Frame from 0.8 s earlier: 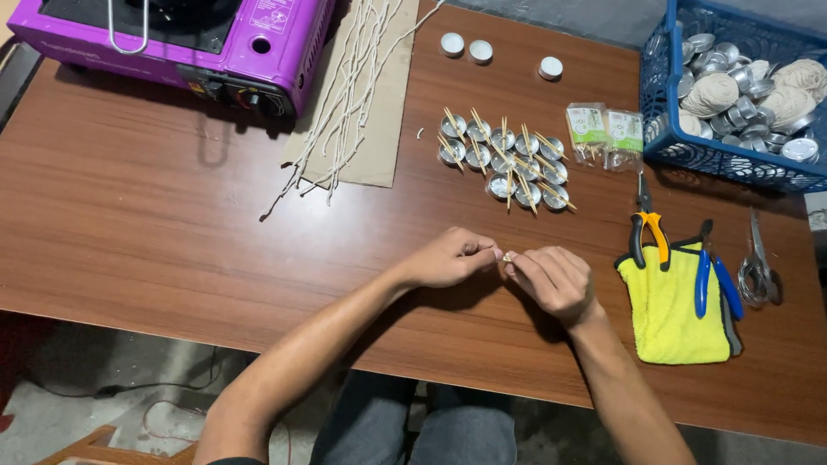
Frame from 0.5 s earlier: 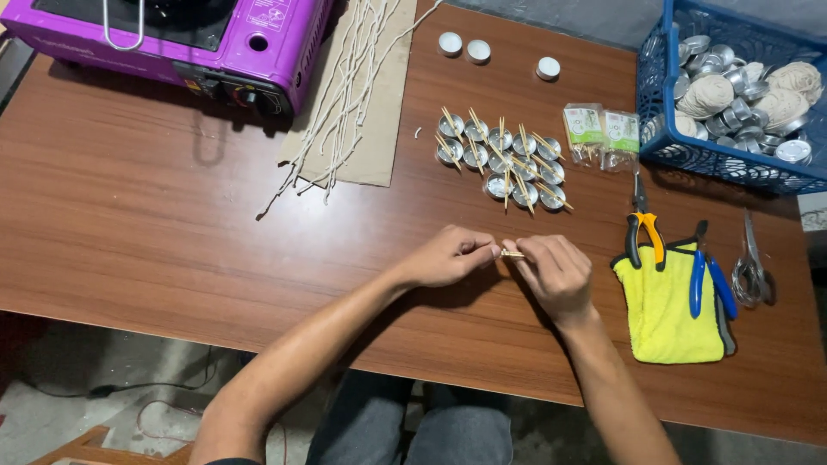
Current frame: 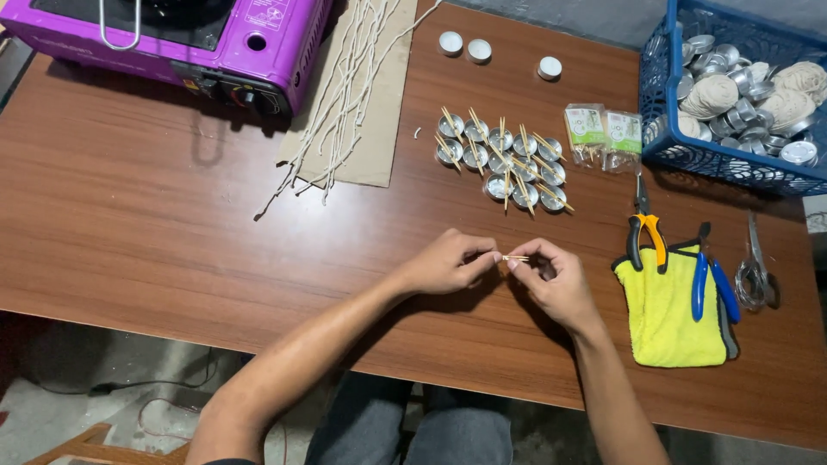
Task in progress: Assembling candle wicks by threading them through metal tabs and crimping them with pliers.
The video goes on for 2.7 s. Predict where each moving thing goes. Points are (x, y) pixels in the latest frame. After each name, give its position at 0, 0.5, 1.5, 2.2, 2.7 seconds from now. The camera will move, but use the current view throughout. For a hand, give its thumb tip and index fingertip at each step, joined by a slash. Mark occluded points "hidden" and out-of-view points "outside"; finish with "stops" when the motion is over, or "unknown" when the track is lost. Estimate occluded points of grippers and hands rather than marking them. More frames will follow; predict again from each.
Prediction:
left hand: (498, 258)/(481, 275) (498, 255)/(478, 273) (500, 261)/(486, 270) (501, 264)/(496, 267) (502, 259)/(494, 278)

